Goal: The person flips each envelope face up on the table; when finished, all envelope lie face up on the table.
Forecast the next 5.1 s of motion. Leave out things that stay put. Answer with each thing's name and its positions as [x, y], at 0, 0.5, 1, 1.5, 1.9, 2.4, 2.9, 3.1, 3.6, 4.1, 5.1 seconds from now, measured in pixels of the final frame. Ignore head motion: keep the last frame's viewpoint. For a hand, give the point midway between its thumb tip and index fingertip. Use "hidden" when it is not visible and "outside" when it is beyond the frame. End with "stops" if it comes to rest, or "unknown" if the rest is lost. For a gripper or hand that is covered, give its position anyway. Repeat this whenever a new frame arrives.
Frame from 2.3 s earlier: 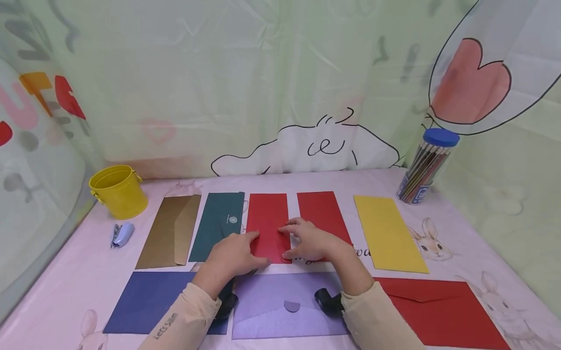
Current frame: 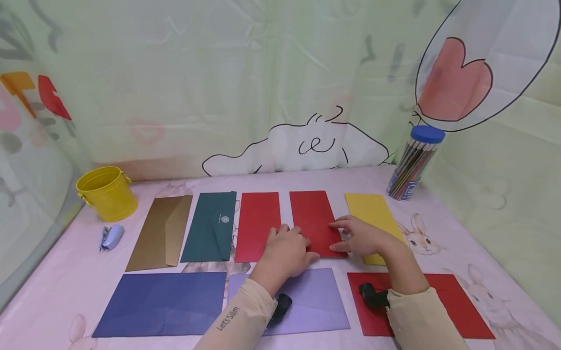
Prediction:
red envelope: [316, 224] [310, 202] [308, 205] [310, 213] [309, 220] stops
left hand: [326, 252] [325, 229] [323, 219] [316, 229] [317, 239] [317, 243] [316, 243] [315, 244] [332, 246] [381, 254] unknown
right hand: [342, 238] [350, 213] [328, 229] [331, 234] [334, 239] [335, 242] [334, 243] [334, 243] [344, 236] [386, 232] unknown

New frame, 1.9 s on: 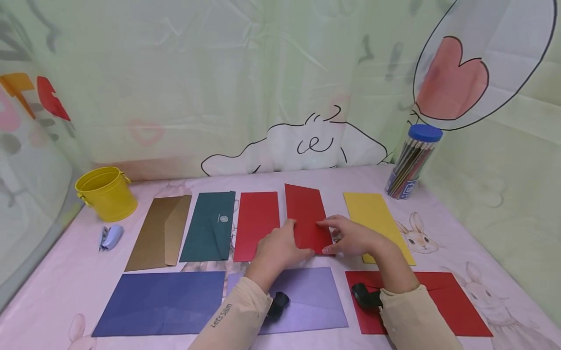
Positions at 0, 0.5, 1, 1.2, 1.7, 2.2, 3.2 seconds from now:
left hand: [315, 238] [315, 242] [315, 242] [314, 243] [330, 245] [379, 253] unknown
right hand: [332, 238] [333, 241] [333, 242] [333, 242] [343, 235] [385, 231] unknown

